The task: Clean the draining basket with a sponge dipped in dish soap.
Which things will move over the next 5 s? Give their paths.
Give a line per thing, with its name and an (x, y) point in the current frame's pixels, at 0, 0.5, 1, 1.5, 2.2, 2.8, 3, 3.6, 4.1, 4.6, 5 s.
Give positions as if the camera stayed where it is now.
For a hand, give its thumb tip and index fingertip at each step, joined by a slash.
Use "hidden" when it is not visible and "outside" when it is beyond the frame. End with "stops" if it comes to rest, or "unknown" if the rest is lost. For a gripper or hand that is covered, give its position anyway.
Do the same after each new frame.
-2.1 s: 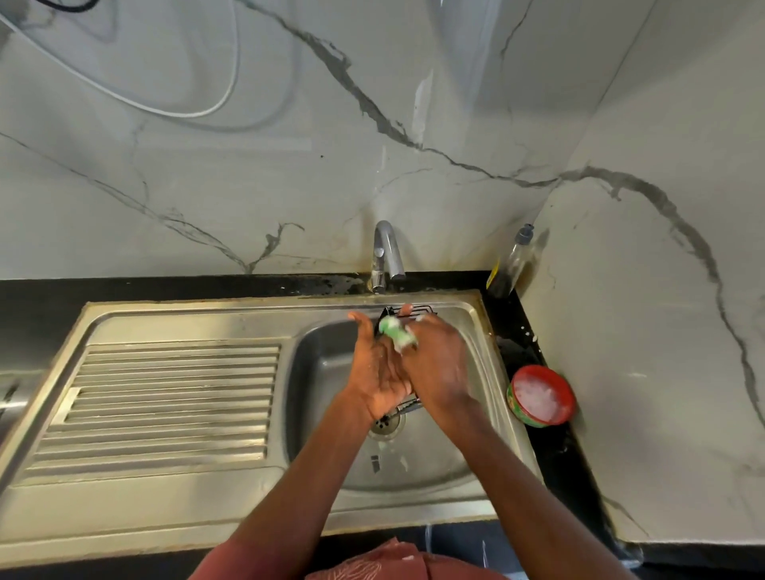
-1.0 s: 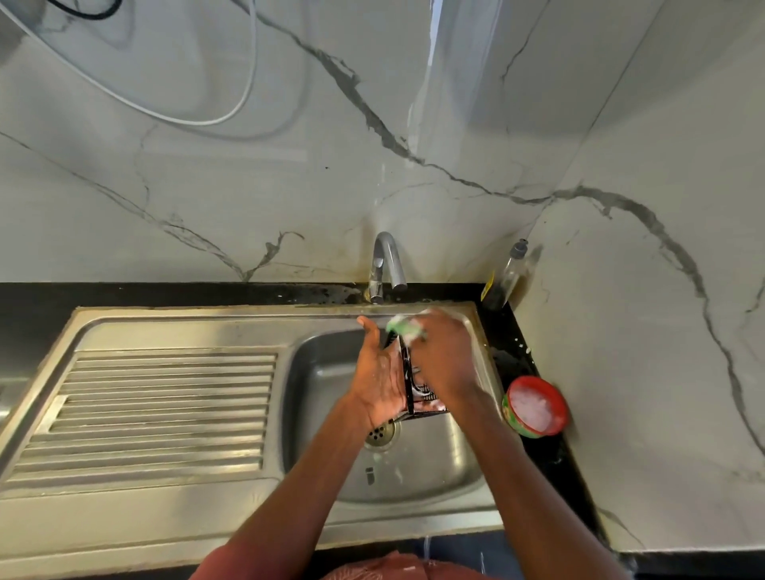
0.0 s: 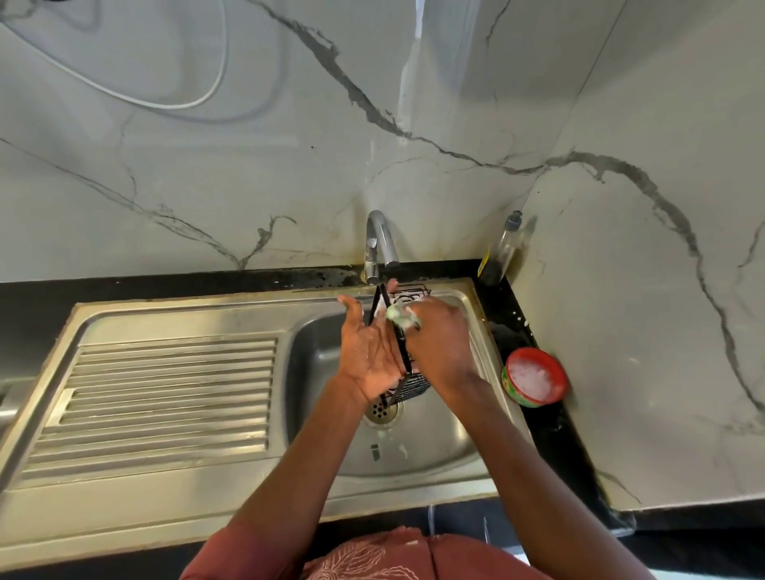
black wire draining basket: (404, 343) (394, 334) (391, 326) (389, 330) (379, 326) (371, 330) (386, 346) (407, 356) (394, 354) (391, 349) (395, 355)
green soapy sponge: (403, 317) (378, 325) (376, 313) (378, 333) (369, 347) (378, 350) (437, 327) (406, 304) (387, 337) (396, 367) (381, 326)
left hand: (348, 296)/(397, 293) (357, 295)/(402, 306) (350, 288)/(384, 290) (337, 292)/(380, 290) (336, 303)/(386, 303) (334, 317)/(374, 305) (336, 311)/(374, 303) (366, 306)/(414, 318) (344, 297)/(399, 314) (335, 295)/(402, 315) (347, 301)/(404, 316)
right hand: (416, 327)/(403, 321) (395, 338)/(375, 319) (381, 320)/(377, 317) (382, 321)/(378, 320) (387, 365)/(366, 350) (400, 363)/(384, 341) (450, 335)/(447, 313) (420, 314)/(416, 289) (397, 349)/(381, 333) (417, 372)/(394, 361) (396, 345)/(374, 329)

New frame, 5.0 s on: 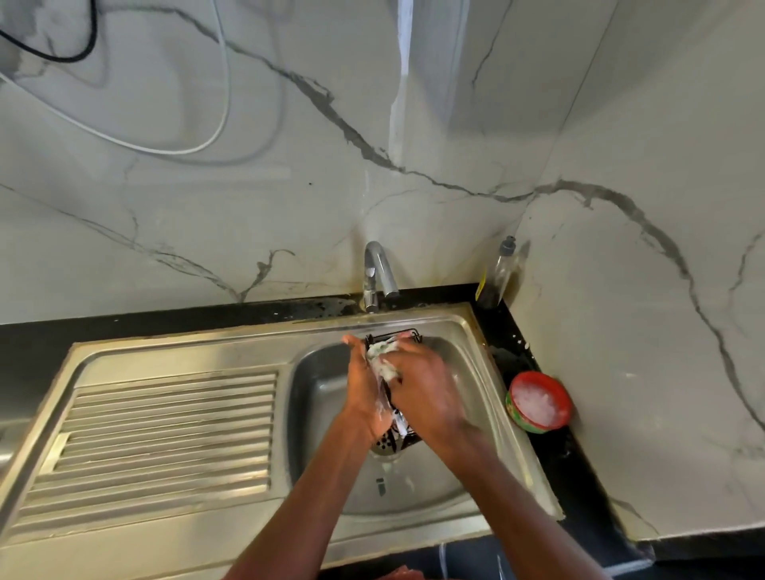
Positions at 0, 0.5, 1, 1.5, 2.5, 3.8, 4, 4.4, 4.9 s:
black wire draining basket: (398, 386) (400, 382) (402, 380) (396, 385) (391, 378) (378, 378) (381, 383) (383, 392) (399, 384)
green soapy sponge: (384, 358) (391, 326) (404, 321) (393, 338) (407, 336) (393, 367) (425, 352) (436, 370) (451, 371)
left hand: (349, 333)/(406, 345) (365, 335)/(413, 347) (369, 338)/(413, 347) (363, 339)/(410, 344) (356, 333)/(390, 324) (342, 345)/(390, 334) (337, 347)/(385, 333) (324, 344)/(358, 342) (338, 350)/(399, 345)
right hand: (399, 377)/(377, 361) (407, 335)/(390, 312) (420, 338)/(402, 311) (417, 353)/(404, 323) (425, 363)/(407, 335) (419, 386)/(396, 363) (446, 369)/(427, 344) (446, 383)/(445, 348) (453, 388)/(450, 365)

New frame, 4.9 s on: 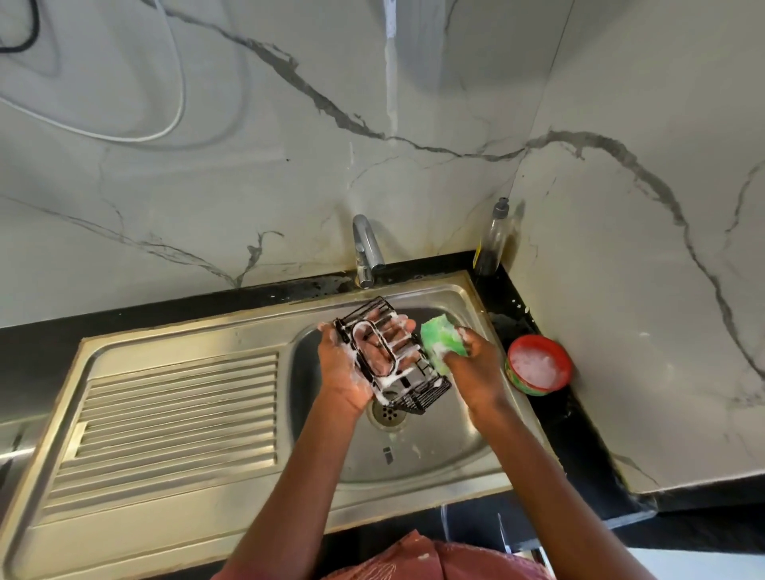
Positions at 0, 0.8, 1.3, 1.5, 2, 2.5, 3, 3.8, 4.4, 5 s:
black wire draining basket: (391, 356) (387, 355) (383, 356) (389, 355) (393, 368) (399, 344) (401, 363) (392, 368) (407, 358) (411, 353)
green soapy sponge: (441, 340) (386, 332) (440, 325) (440, 325) (425, 339) (379, 340) (432, 330) (421, 330) (384, 327) (378, 337)
left hand: (327, 327)/(388, 318) (371, 318)/(411, 324) (324, 319)/(389, 324) (333, 318)/(389, 329) (358, 329)/(381, 327) (369, 318)/(410, 331) (395, 331)/(403, 329) (365, 331)/(388, 332) (352, 334)/(390, 332) (361, 338)/(390, 338)
right hand: (444, 357)/(440, 334) (397, 345)/(379, 330) (441, 327)/(436, 308) (440, 328)/(440, 310) (428, 344)/(424, 330) (389, 348)/(369, 340) (430, 337)/(431, 312) (412, 335)/(416, 319) (400, 346)/(389, 320) (408, 347)/(385, 326)

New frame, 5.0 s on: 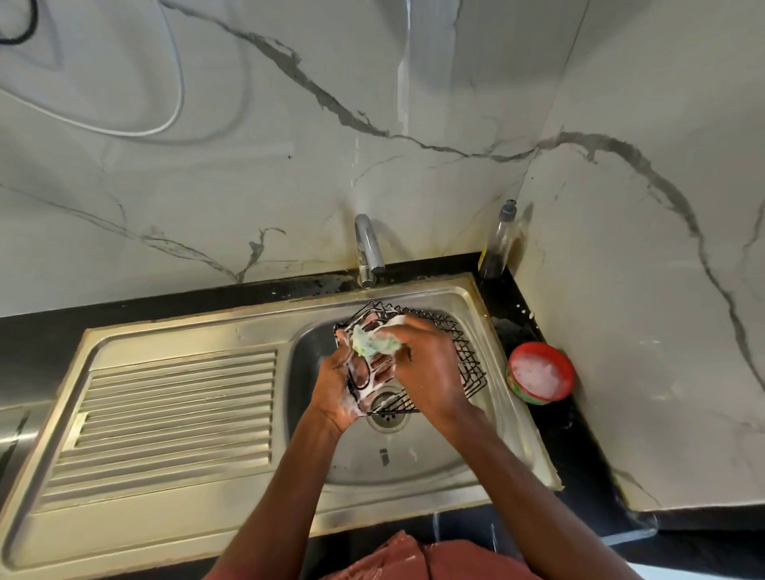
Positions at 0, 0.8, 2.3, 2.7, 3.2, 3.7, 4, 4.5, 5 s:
black wire draining basket: (409, 359) (384, 363) (400, 365) (397, 364) (393, 373) (394, 369) (404, 375) (392, 375) (393, 367)
green soapy sponge: (374, 342) (396, 360) (381, 326) (378, 324) (392, 327) (429, 323) (396, 310) (451, 337) (483, 336)
left hand: (358, 342)/(388, 342) (334, 339)/(361, 330) (340, 337)/(376, 337) (342, 336)/(371, 334) (353, 334)/(379, 338) (348, 340)/(375, 343) (357, 338)/(386, 340) (337, 346)/(361, 340) (332, 337)/(351, 332)
right hand: (405, 353)/(382, 332) (425, 370)/(398, 355) (399, 354)/(382, 322) (397, 356)/(378, 324) (419, 353)/(398, 324) (448, 347)/(436, 315) (418, 340)/(403, 298) (475, 362)/(462, 332) (479, 343)/(473, 331)

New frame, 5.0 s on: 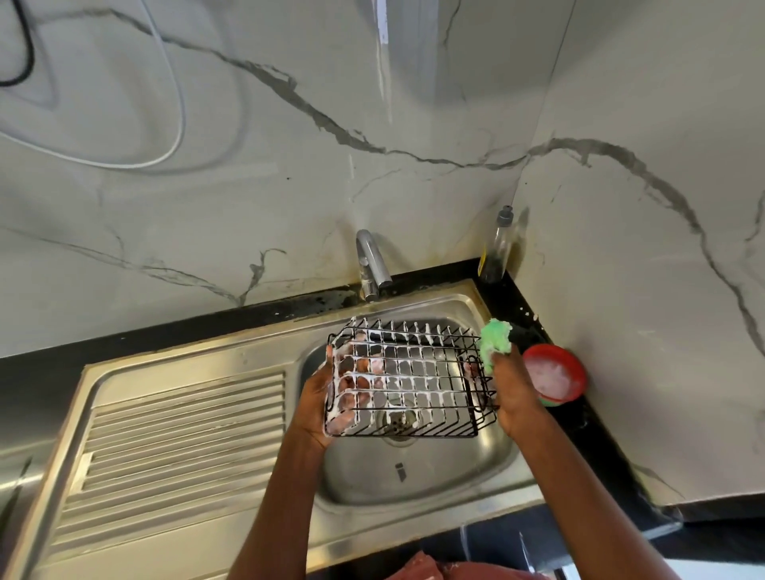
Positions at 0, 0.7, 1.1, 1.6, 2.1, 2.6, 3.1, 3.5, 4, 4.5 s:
black wire draining basket: (410, 380) (422, 365) (409, 367) (401, 369) (401, 364) (416, 366) (415, 366) (409, 367) (415, 369) (420, 367)
green soapy sponge: (495, 342) (508, 318) (471, 325) (456, 346) (390, 356) (412, 337) (424, 338) (459, 322) (467, 324) (479, 316)
left hand: (350, 356)/(366, 348) (348, 337)/(358, 345) (342, 341)/(352, 346) (330, 347)/(338, 361) (335, 342)/(347, 349) (345, 342)/(354, 358) (344, 342)/(354, 355) (346, 342)/(359, 354) (345, 343)/(361, 357) (354, 342)/(367, 358)
right hand: (492, 349)/(485, 338) (501, 340)/(507, 319) (484, 359)/(480, 327) (483, 365)/(467, 344) (408, 373)/(402, 347) (422, 356)/(420, 332) (422, 352)/(433, 323) (457, 353)/(470, 312) (476, 345)/(478, 316) (490, 337)/(485, 313)

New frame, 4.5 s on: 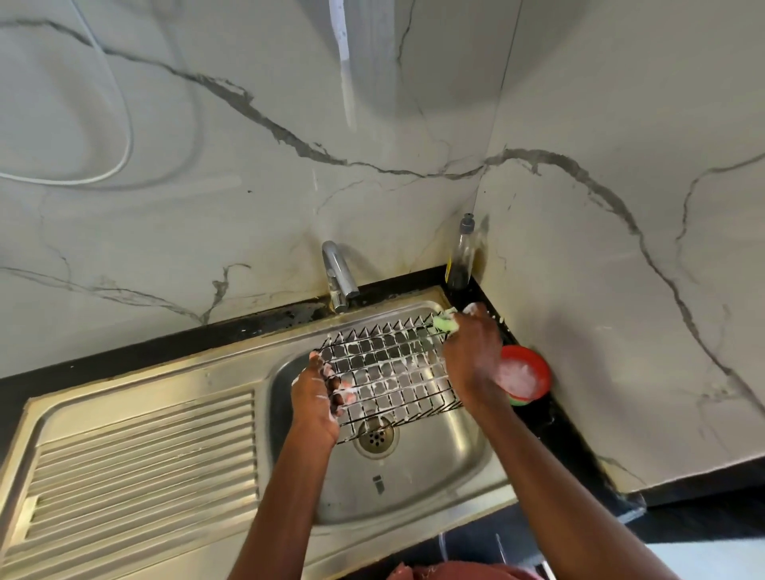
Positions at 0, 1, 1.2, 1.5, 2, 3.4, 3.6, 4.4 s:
black wire draining basket: (391, 375) (388, 377) (392, 377) (380, 382) (380, 388) (378, 393) (381, 394) (387, 351)
green soapy sponge: (446, 322) (453, 337) (380, 367) (437, 348) (422, 364) (447, 363) (454, 367) (462, 322)
left hand: (323, 355)/(337, 370) (318, 368)/(329, 377) (320, 371)/(330, 378) (312, 378)/(323, 382) (315, 396)/(323, 396) unknown
right hand: (457, 342)/(452, 318) (475, 363)/(459, 337) (409, 391)/(383, 369) (459, 373)/(443, 351) (447, 389)/(430, 368) (449, 377)/(460, 362) (442, 380)/(441, 370) (445, 352)/(454, 328)

